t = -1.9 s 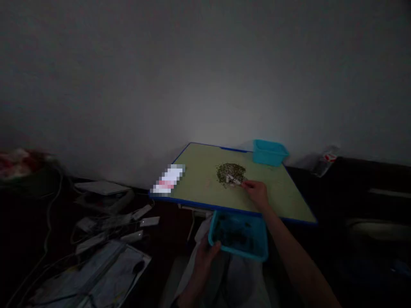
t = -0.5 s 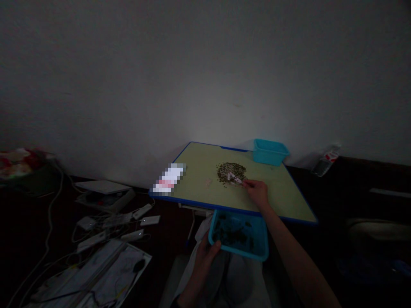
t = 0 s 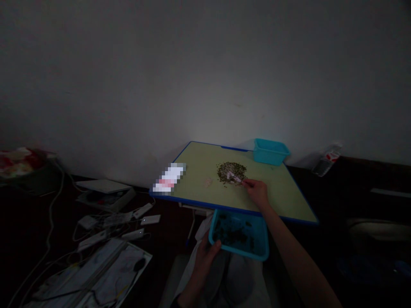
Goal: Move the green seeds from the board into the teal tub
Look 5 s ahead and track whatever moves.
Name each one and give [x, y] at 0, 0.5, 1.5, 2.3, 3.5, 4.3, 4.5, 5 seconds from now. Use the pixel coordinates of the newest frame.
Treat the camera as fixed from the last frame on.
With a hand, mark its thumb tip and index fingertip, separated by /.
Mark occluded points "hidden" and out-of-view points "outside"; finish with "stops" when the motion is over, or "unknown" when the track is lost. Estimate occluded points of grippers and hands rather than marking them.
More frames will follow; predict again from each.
small clear plastic scraper: [234, 178] [232, 179] [239, 177] [238, 179] [236, 179] [247, 179] stops
right hand: [244, 183]/[243, 181] [243, 184]/[241, 181] [249, 182]/[248, 180] [248, 183]/[247, 181] [247, 184]/[246, 182] [257, 183]/[256, 181] stops

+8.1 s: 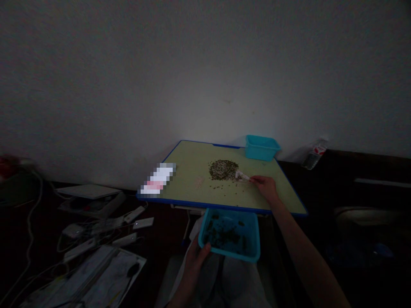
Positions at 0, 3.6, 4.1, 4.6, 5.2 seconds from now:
small clear plastic scraper: [242, 175] [238, 177] [233, 178] [233, 176] [244, 183]
right hand: [252, 180]/[251, 178] [249, 182]/[247, 179] [243, 182]/[241, 179] [243, 180]/[241, 177] [255, 190]/[252, 187]

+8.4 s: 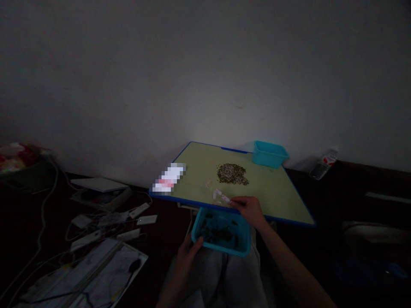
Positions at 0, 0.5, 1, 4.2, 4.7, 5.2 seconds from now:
teal plastic tub: [222, 231] hidden hidden [271, 171] stops
small clear plastic scraper: [222, 198] [221, 200] [223, 202] hidden hidden [293, 196]

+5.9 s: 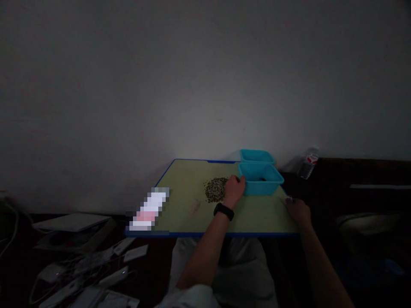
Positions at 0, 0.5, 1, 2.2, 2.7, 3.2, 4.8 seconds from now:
teal plastic tub: [260, 179] [263, 182] [258, 224] [272, 188] [267, 185] [272, 185] [265, 182]
teal plastic tub: [257, 157] [257, 157] [257, 157] [256, 160] [247, 153] [238, 146] hidden
small clear plastic scraper: [288, 199] [304, 194] [293, 198] [295, 172] [288, 169] [293, 169] [234, 226]
left hand: [242, 177]/[239, 174] [244, 179]/[243, 176] [215, 229]/[218, 238] [242, 158]/[241, 158] unknown
right hand: [286, 199]/[289, 203] [303, 195]/[307, 197] [292, 206]/[287, 200] [289, 176]/[289, 174] [283, 172]/[284, 173] [289, 173]/[293, 173] [235, 237]/[229, 230]

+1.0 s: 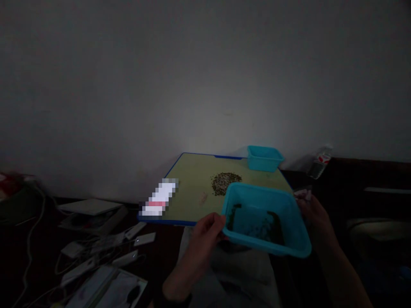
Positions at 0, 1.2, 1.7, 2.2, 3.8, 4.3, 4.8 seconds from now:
teal plastic tub: [265, 219] [280, 185] [275, 182] [279, 183] [273, 178] stops
teal plastic tub: [265, 158] [264, 156] [256, 149] [247, 142] hidden hidden [203, 251]
small clear plastic scraper: [303, 194] [306, 169] [299, 166] [303, 167] [241, 218] [216, 192] [204, 195]
left hand: [223, 219]/[225, 227] [250, 153]/[249, 153] unknown
right hand: [302, 202]/[296, 196] [299, 173]/[299, 172] [293, 170]/[293, 170] [299, 170]/[303, 171] [241, 228]/[236, 221] [223, 198]/[221, 200] [212, 198]/[208, 196]

